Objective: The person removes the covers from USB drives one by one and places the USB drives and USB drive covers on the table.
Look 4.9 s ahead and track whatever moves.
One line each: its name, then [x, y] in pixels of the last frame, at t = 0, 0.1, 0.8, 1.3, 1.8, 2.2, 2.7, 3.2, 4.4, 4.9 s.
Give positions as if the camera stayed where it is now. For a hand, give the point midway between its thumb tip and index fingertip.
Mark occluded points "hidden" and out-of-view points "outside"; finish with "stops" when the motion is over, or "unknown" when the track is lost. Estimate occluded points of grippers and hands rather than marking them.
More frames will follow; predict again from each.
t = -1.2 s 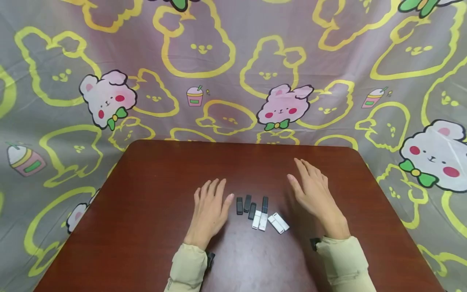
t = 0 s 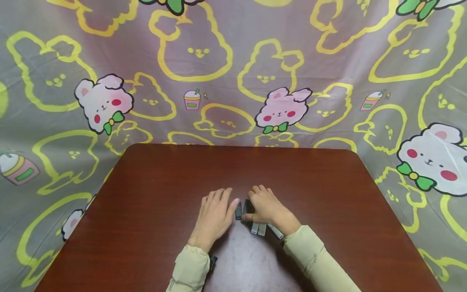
black USB drive: [247, 208] [246, 209] [247, 208] [250, 202] [258, 188] [255, 187] [250, 194] hidden [257, 189] [259, 187]
black USB drive cap: hidden hidden hidden [251, 195] [259, 180] [254, 177] hidden hidden hidden hidden
left hand: [234, 195] [234, 195] [234, 196] [234, 193] [239, 187] [247, 181] [251, 184] [253, 181] stops
right hand: [245, 209] [244, 210] [245, 211] [248, 200] [255, 185] [252, 184] [246, 190] [249, 189] [255, 198] [259, 196]

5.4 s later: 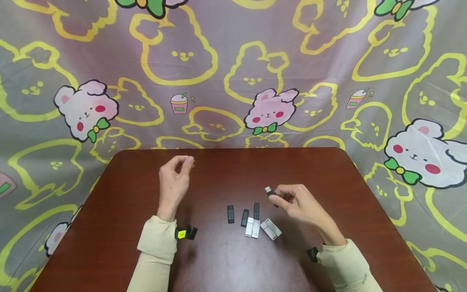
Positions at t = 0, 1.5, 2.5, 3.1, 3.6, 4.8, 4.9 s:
black USB drive: [270, 192] [293, 155] [294, 172] stops
black USB drive cap: hidden [214, 175] [217, 176] [217, 169] hidden [206, 168] [206, 168]
left hand: [195, 160] [216, 176] [217, 177] [216, 168] [211, 156] [204, 166] [204, 166]
right hand: [272, 203] [295, 157] [296, 173] [302, 162] [296, 156] [272, 186] [272, 186]

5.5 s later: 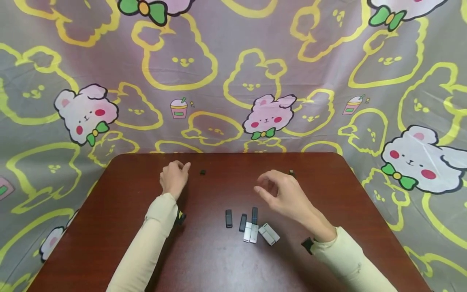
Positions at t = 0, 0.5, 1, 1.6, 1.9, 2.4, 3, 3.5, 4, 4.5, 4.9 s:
black USB drive: [229, 221] [229, 221] [228, 220] [231, 198] [234, 191] [236, 194] [240, 197] [242, 199] [252, 205] [267, 173] [283, 159]
black USB drive cap: [228, 212] [228, 212] [227, 212] [231, 190] [236, 182] [237, 185] hidden hidden hidden hidden hidden
left hand: [186, 166] [177, 193] [186, 199] [204, 193] [219, 187] [238, 182] [242, 183] [244, 184] unknown
right hand: [256, 188] [226, 208] [227, 222] [229, 197] [233, 190] [235, 192] [238, 193] [242, 198] [253, 212] [267, 178] [284, 161]

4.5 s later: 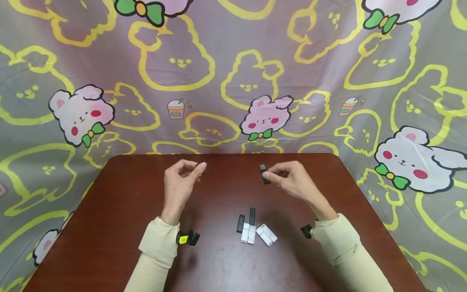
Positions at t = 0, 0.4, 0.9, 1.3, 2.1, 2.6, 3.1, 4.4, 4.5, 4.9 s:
black USB drive: [264, 174] [280, 160] [281, 172] [279, 175] stops
left hand: [202, 166] [207, 175] [212, 179] [212, 179] [210, 172] [212, 161] [211, 168] [198, 164] [195, 170] [194, 192]
right hand: [265, 179] [281, 161] [283, 173] [282, 177] [285, 169] [285, 163] [283, 177] [273, 182] [266, 183] [244, 198]

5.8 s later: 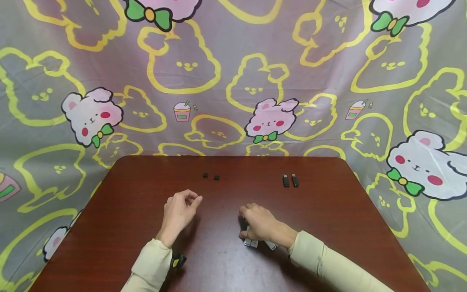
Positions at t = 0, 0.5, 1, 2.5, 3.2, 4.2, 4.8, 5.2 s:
black USB drive: [244, 225] [247, 204] [249, 187] [249, 190] [245, 202] [263, 200] [284, 169] [278, 178]
black USB drive cap: [242, 219] [249, 197] [250, 179] [244, 193] hidden hidden hidden [225, 189]
left hand: [199, 199] [208, 196] [231, 189] [245, 199] [249, 192] [195, 147] [225, 186] [225, 191]
right hand: [240, 228] [244, 202] [246, 186] [246, 194] [244, 204] [266, 209] [284, 172] [280, 182]

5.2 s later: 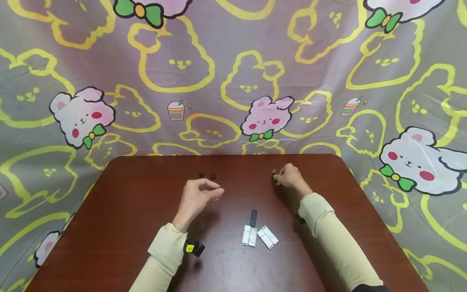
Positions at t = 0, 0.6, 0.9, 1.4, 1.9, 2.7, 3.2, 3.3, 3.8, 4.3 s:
black USB drive cap: [221, 189] [221, 191] [220, 184] [225, 168] [222, 175] hidden hidden hidden hidden [211, 175]
left hand: [221, 191] [222, 194] [222, 187] [226, 170] [223, 176] [223, 181] [221, 183] [220, 182] [217, 180] [203, 182]
right hand: [277, 180] [276, 182] [281, 172] [286, 162] [274, 176] [276, 178] [273, 183] [272, 184] [270, 189] [259, 202]

